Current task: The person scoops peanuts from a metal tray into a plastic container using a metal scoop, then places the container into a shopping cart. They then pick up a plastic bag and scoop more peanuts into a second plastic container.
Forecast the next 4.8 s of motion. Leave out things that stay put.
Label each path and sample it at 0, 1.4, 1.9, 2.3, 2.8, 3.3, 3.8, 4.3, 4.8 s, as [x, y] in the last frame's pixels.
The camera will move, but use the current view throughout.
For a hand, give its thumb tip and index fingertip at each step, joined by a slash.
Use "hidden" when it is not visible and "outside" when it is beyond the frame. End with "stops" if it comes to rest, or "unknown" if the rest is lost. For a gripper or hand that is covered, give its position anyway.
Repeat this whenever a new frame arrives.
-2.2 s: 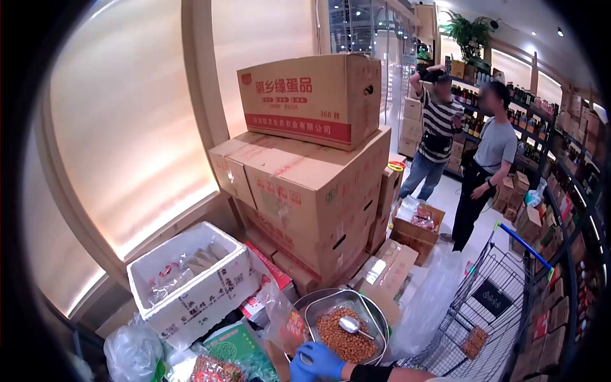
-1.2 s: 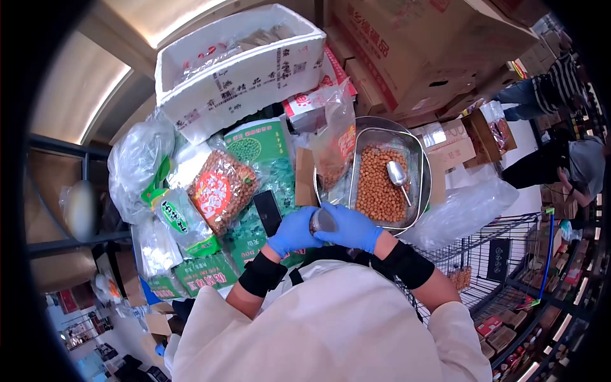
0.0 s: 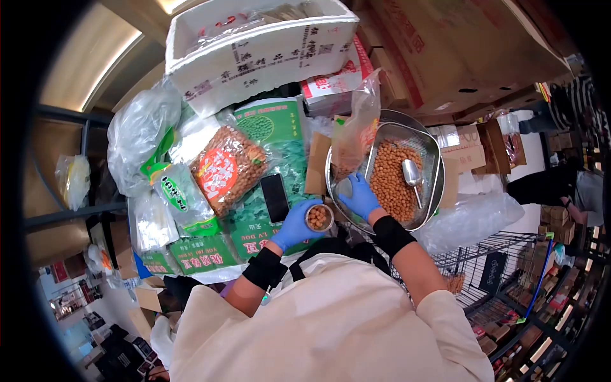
clear plastic jar: [319, 218] [330, 215] [336, 204] [341, 197] [380, 177] [399, 186] [389, 183] [376, 185] [367, 187]
round clear plastic lid: [344, 189] [356, 185] [356, 185] [356, 185] hidden hidden hidden hidden hidden
metal scoop: [411, 175] [420, 151] [410, 163] [397, 181] [411, 180] [416, 191] [427, 188] [428, 187] [411, 189]
left hand: [324, 231]/[321, 201] [338, 230]/[331, 198] [343, 220]/[337, 187] [349, 213]/[343, 181] [382, 190]/[379, 161] [397, 194]/[401, 167] [391, 193]/[389, 164] [382, 197]/[376, 168] [372, 200]/[365, 170]
right hand: [343, 193]/[352, 175] [426, 164]/[425, 163] [412, 184]/[411, 183] [399, 192]/[397, 195] [419, 193]/[413, 198] [429, 198]/[429, 202] [446, 200]/[445, 204] [426, 202]/[429, 201] [412, 205]/[414, 205]

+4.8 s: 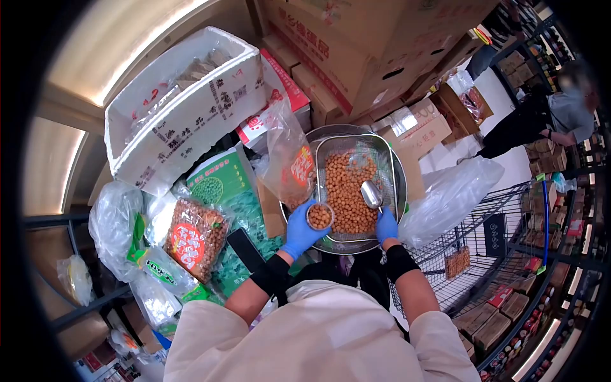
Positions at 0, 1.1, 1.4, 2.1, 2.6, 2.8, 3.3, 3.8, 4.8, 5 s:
clear plastic jar: [320, 216] [311, 221] [311, 222] [313, 221] [331, 204] [342, 201] [353, 202] [355, 197] [349, 196] [344, 196]
metal scoop: [372, 195] [378, 186] [370, 196] [355, 204] [367, 196] [370, 195] [368, 197] [378, 192] [395, 193] [395, 195]
left hand: [329, 226]/[313, 200] [320, 230]/[304, 205] [321, 230]/[305, 206] [323, 227]/[307, 204] [336, 214]/[322, 189] [348, 211]/[335, 185] [360, 213]/[348, 185] [364, 208]/[352, 179] [363, 206]/[345, 178] [357, 205]/[338, 181]
right hand: [380, 210]/[382, 209] [381, 203]/[385, 201] [374, 212]/[378, 208] [361, 215]/[361, 219] [385, 208]/[382, 212] [394, 206]/[391, 211] [385, 193]/[388, 196] [403, 181]/[404, 187] [435, 187]/[430, 192] [428, 192]/[424, 198]

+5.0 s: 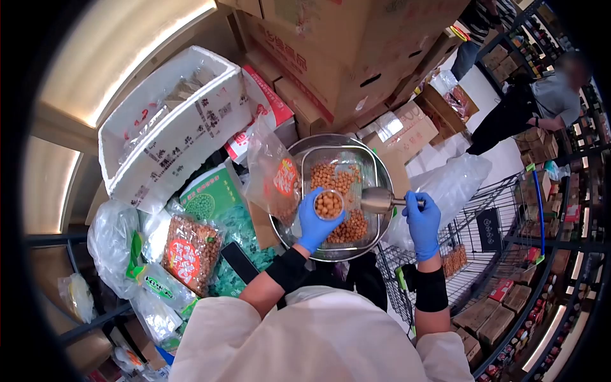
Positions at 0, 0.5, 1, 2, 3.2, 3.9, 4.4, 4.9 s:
clear plastic jar: [328, 204] [325, 204] [310, 215] [299, 224] [296, 232] [297, 227] [305, 213] [328, 202]
metal scoop: [377, 200] [374, 210] [367, 217] [369, 196] [356, 170] [334, 198] [351, 189] [350, 207]
left hand: [342, 212]/[322, 190] [338, 210]/[318, 188] [327, 221]/[305, 201] [316, 230]/[295, 210] [312, 239]/[293, 218] [313, 235]/[294, 213] [321, 221]/[301, 199] [340, 211]/[324, 185]
right hand: [409, 193]/[406, 199] [387, 207]/[390, 209] [379, 223]/[380, 223] [377, 204]/[378, 207] [363, 190]/[364, 188] [349, 212]/[346, 217] [368, 208]/[361, 213] [381, 217]/[378, 227]

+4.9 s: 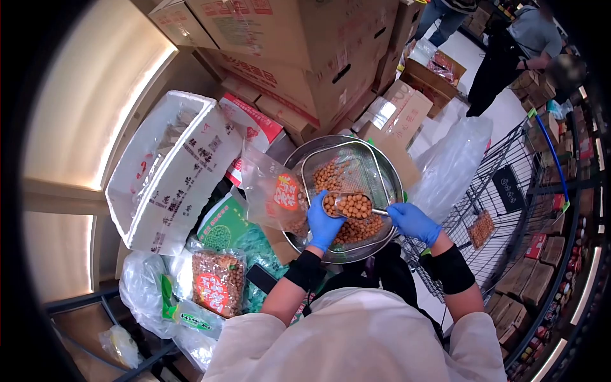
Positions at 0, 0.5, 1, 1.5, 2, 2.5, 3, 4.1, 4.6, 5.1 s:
metal scoop: [354, 205] [363, 208] [363, 206] [369, 201] [368, 200] [368, 203] [372, 192] [376, 210] [372, 208] [362, 196]
left hand: [347, 211]/[326, 190] [355, 215]/[335, 191] [354, 214]/[336, 189] [356, 211]/[336, 187] [358, 213]/[339, 189] [353, 215]/[333, 192] [351, 214]/[330, 192] [350, 217]/[341, 190] [349, 217]/[335, 188] [350, 215]/[331, 187]
right hand: [388, 208]/[388, 218] [394, 204]/[398, 210] [395, 197]/[397, 211] [402, 194]/[404, 207] [400, 193]/[401, 199] [405, 193]/[399, 201] [400, 197]/[399, 190] [393, 208]/[392, 206] [397, 206]/[394, 207] [385, 221]/[377, 224]

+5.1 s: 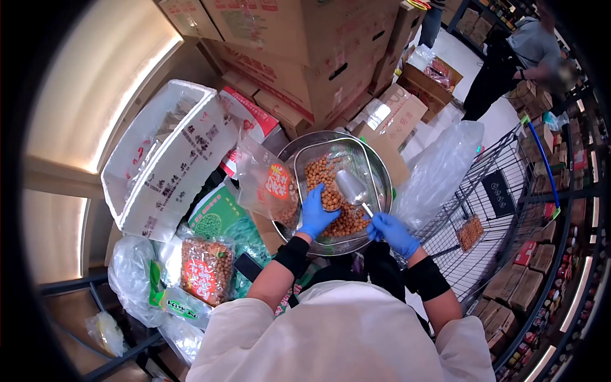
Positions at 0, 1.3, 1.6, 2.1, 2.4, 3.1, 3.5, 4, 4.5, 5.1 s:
metal scoop: [351, 188] [348, 185] [368, 175] [350, 191] [338, 197] [352, 191] [345, 190] [359, 190] [351, 196] [342, 199]
right hand: [373, 214]/[365, 216] [359, 212]/[363, 214] [362, 211]/[360, 217] [363, 209]/[363, 216] [349, 215]/[356, 219] [360, 209]/[363, 213] [354, 208]/[357, 213] [365, 208]/[366, 214] [359, 214]/[359, 219] [356, 216]/[360, 220]

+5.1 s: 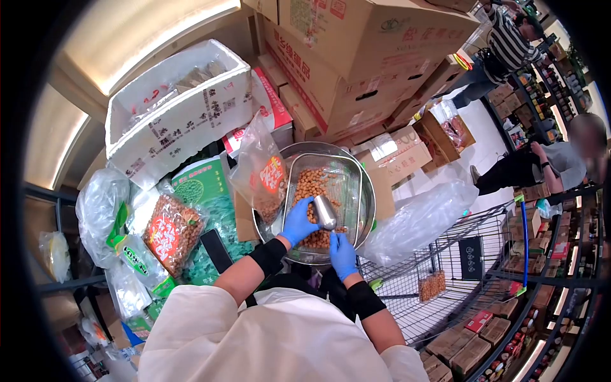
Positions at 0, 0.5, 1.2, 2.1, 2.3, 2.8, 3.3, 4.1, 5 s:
clear plastic jar: [314, 213] [315, 215] [312, 218] [291, 219] [277, 221] [233, 223] [228, 249] [256, 229] hidden
round clear plastic lid: hidden [277, 229] [277, 229] [277, 229] [277, 229] [277, 229] [279, 223] [284, 210] hidden
metal scoop: [325, 213] [335, 212] [327, 213] [344, 217] [342, 214] [336, 212] stops
left hand: [323, 222]/[312, 196] [325, 224]/[309, 199] [325, 225]/[307, 202] [306, 227]/[285, 204] [293, 227]/[272, 206] [251, 227]/[228, 210] [245, 255]/[222, 234] [265, 240]/[254, 221] [318, 248]/[314, 225]
right hand: [333, 233]/[335, 238] [342, 233]/[344, 237] [341, 233]/[343, 237] [348, 230]/[347, 237] [345, 227]/[343, 233] [321, 230]/[328, 229] [278, 227]/[281, 221] [279, 223]/[284, 197] [317, 248]/[322, 240]

